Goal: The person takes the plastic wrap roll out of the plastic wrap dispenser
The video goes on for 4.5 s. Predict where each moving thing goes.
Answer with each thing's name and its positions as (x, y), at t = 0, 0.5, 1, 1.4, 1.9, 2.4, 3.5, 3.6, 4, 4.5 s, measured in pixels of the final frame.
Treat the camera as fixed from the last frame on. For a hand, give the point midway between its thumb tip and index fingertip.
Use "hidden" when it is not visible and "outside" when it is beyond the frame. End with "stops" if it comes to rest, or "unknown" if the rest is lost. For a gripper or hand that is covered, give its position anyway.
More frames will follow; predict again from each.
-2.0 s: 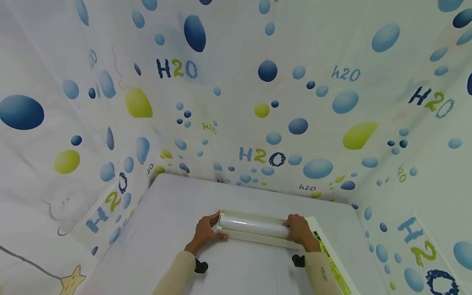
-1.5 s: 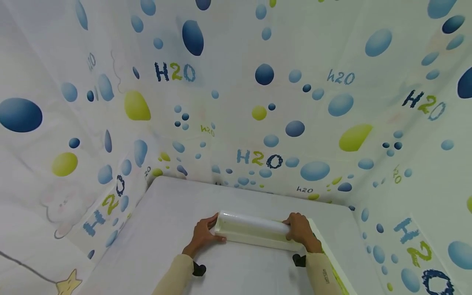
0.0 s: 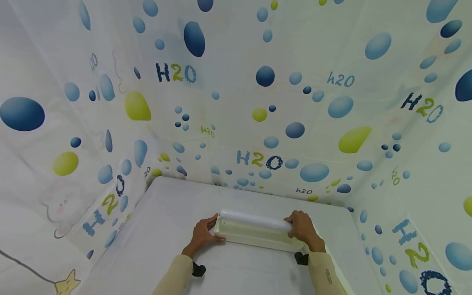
plastic wrap roll: (257, 220) (259, 217) (259, 214) (259, 210) (259, 208) (258, 206) stops
right hand: (283, 227) (283, 224) (283, 220) (283, 216) (283, 214) (282, 212) stops

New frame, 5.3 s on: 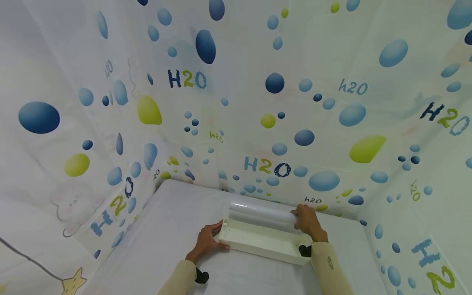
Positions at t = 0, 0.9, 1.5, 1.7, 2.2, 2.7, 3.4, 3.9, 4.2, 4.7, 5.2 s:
right hand: (289, 218) (285, 217) (285, 219) (286, 220) (284, 221) (284, 221) (284, 223) (282, 223) stops

